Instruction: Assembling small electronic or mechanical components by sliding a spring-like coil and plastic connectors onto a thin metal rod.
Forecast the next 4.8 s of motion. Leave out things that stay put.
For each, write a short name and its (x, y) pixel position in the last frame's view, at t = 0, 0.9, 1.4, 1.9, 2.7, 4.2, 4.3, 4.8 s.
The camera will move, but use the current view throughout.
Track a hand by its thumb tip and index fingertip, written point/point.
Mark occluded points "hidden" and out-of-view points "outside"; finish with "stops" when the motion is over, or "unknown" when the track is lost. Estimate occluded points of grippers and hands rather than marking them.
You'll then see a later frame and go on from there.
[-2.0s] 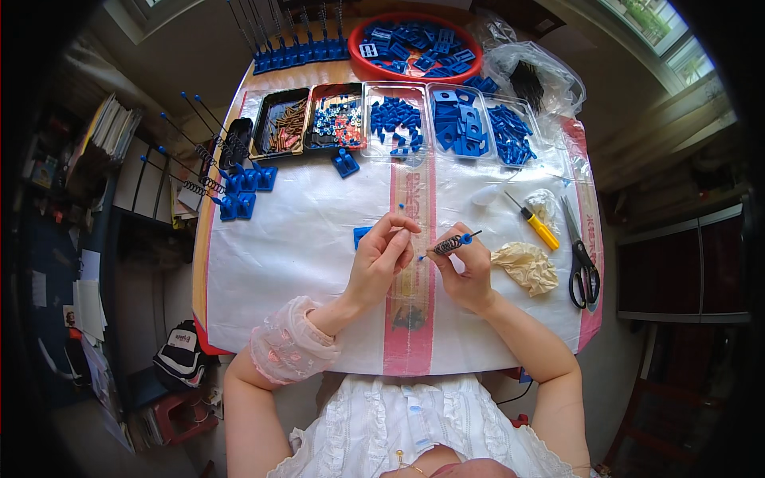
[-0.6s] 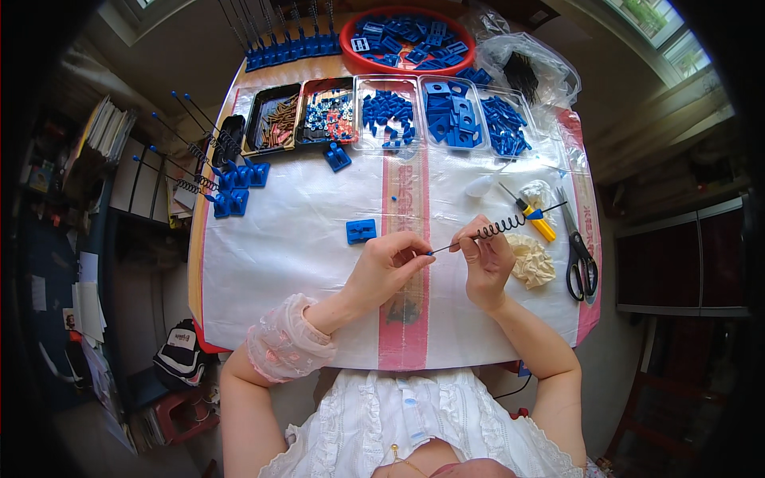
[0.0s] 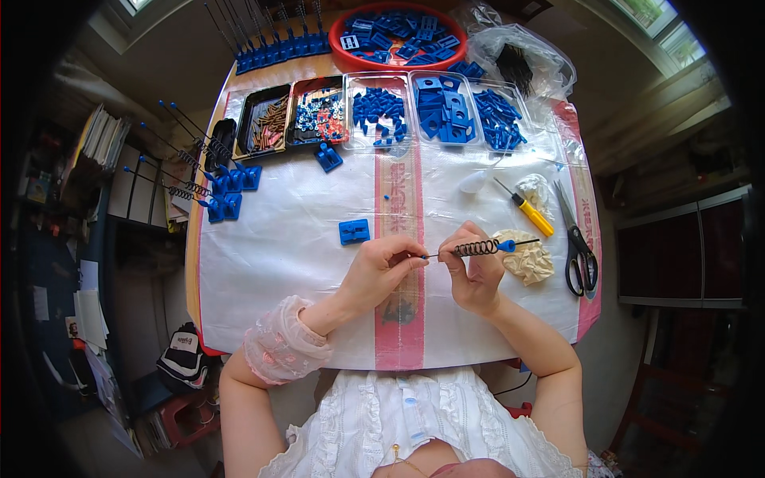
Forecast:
thin metal rod with black spring and blue fittings: (478, 249) (494, 231) (494, 233) (488, 220) (416, 260) (454, 274) stops
crumpled beige tissue: (527, 257) (527, 257) (527, 257) (527, 257) (527, 257) (538, 256) (551, 252) (572, 219)
small translucent glue bottle: (472, 183) (472, 183) (472, 183) (472, 183) (472, 183) hidden hidden (468, 220)
left hand: (421, 262)/(424, 254) (425, 266)/(426, 257) (424, 265)/(425, 256) (432, 272)/(429, 261) (443, 343)/(416, 329) (487, 174)/(479, 157) (488, 171)/(481, 158) (487, 189)/(483, 189)
right hand: (439, 249)/(445, 252) (454, 241)/(460, 243) (453, 243)/(461, 246) (457, 241)/(464, 243) (451, 261)/(445, 258) (517, 247)/(519, 238) (527, 241)/(529, 230) (561, 190)/(554, 181)

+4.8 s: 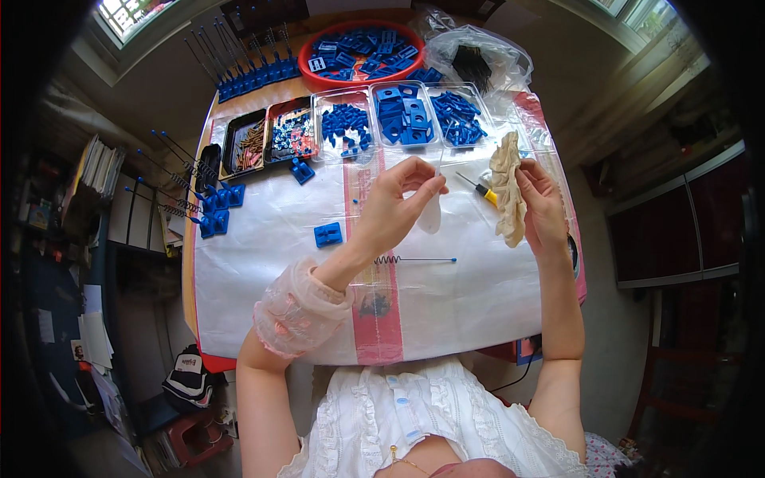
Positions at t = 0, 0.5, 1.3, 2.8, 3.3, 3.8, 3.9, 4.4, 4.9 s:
crumpled beige tissue: (508, 189) (433, 204) (442, 218) (434, 229) (441, 237) (444, 230) (444, 229) (433, 218) (444, 223)
small translucent glue bottle: (429, 213) (388, 276) (384, 279) (383, 282) (382, 283) (374, 274) stops
left hand: (441, 181)/(439, 182) (407, 247)/(406, 247) (399, 250)/(400, 247) (403, 257)/(402, 256) (404, 262)/(403, 259) (396, 255)/(398, 258) stops
right hand: (516, 172)/(508, 165) (450, 186)/(440, 178) (459, 204)/(440, 197) (444, 215)/(434, 205) (439, 226)/(437, 221) (445, 222)/(445, 218) stops

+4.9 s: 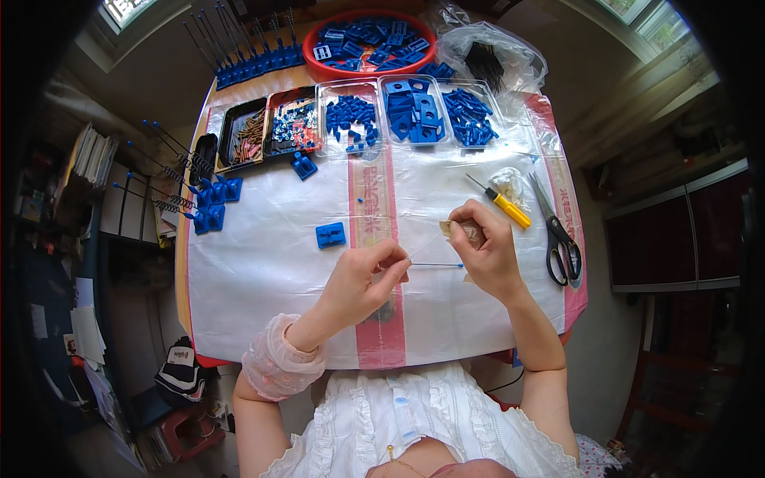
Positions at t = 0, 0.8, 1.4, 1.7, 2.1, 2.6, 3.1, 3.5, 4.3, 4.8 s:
crumpled beige tissue: (464, 235) (464, 234) (475, 237) (470, 243) (462, 242) (444, 246) (443, 242) (446, 243) stops
right hand: (452, 230)/(455, 224) (452, 227)/(454, 221) (468, 210)/(463, 211) (466, 211)/(459, 210) (458, 217)/(459, 209) (457, 222)/(452, 213) (450, 226)/(446, 218) (446, 230)/(444, 216) (445, 234)/(446, 225) (448, 236)/(447, 229)

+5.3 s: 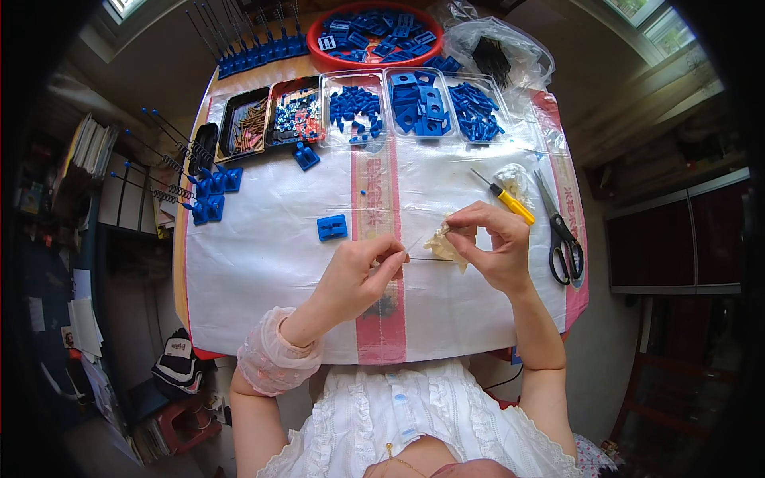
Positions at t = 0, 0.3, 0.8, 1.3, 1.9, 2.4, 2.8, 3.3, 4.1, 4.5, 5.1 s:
crumpled beige tissue: (448, 245) (449, 245) (446, 245) (445, 246) (446, 245) (448, 246) (466, 239) (450, 242) (463, 231) (466, 242) (468, 238)
right hand: (450, 236)/(450, 223) (450, 237)/(451, 227) (454, 238)/(456, 231) (455, 237)/(457, 231) (454, 237)/(457, 229) (457, 235)/(459, 228) (473, 217)/(473, 207) (459, 225)/(463, 209) (476, 223)/(473, 213) (485, 210)/(478, 203) (494, 202)/(473, 199)

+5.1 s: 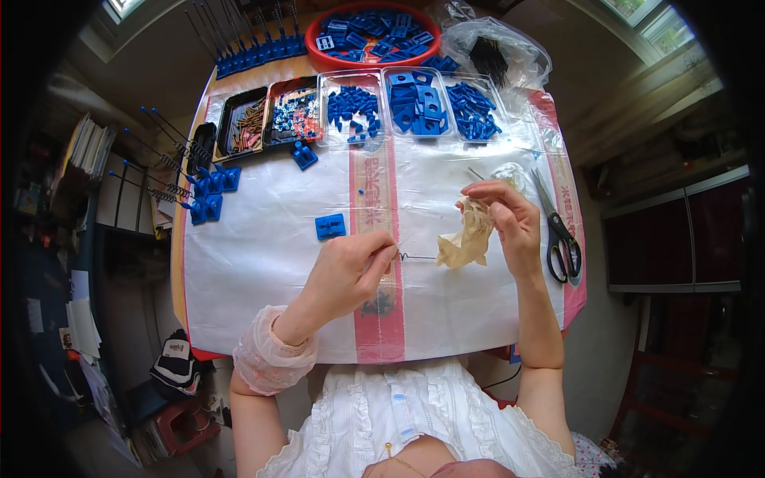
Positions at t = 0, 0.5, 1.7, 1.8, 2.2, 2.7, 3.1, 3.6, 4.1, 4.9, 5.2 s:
crumpled beige tissue: (466, 237) (450, 233) (451, 239) (451, 240) (469, 236) (453, 230) (451, 234) (457, 239) (457, 240) (451, 236) (447, 245)
right hand: (492, 200)/(471, 197) (469, 217)/(476, 203) (456, 235)/(463, 229) (455, 235)/(464, 228) (471, 229)/(485, 224) (458, 226)/(470, 222) (454, 238)/(463, 233) (452, 243)/(473, 234) (462, 239)/(483, 230) (457, 236)/(474, 236) (455, 243)/(471, 242)

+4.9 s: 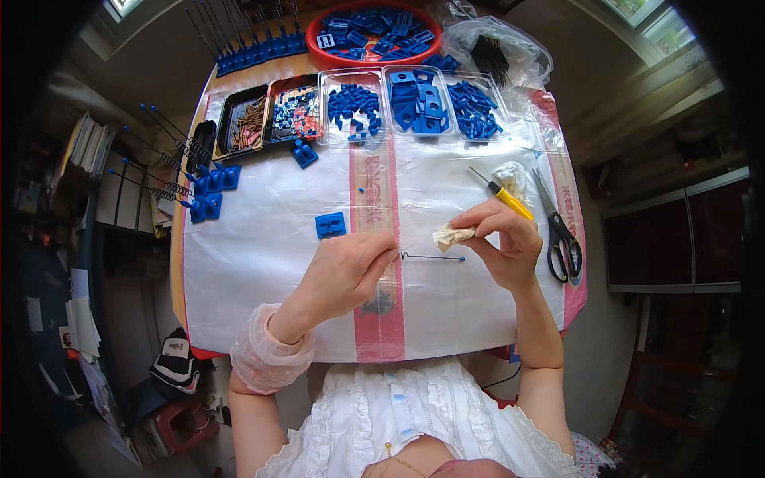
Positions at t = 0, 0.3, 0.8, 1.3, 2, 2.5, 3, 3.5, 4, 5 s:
crumpled beige tissue: (453, 235) (449, 245) (465, 245) (489, 232) stops
left hand: (395, 256)/(390, 254) (394, 252)/(389, 249) (396, 258)/(391, 256) (388, 250)/(385, 249) (389, 243)/(390, 249) (408, 253)/(409, 242) (404, 254)/(405, 249) (396, 249)/(399, 244) (408, 255)/(416, 254) (405, 253)/(412, 247)
right hand: (458, 235)/(475, 235) (456, 242)/(472, 241) (456, 243)/(484, 241) (492, 213)/(496, 207) (483, 196)/(478, 192) (420, 242)/(424, 239) (413, 246)/(423, 248) (414, 250)/(418, 245) (424, 249)/(426, 242) (497, 203)/(489, 211)

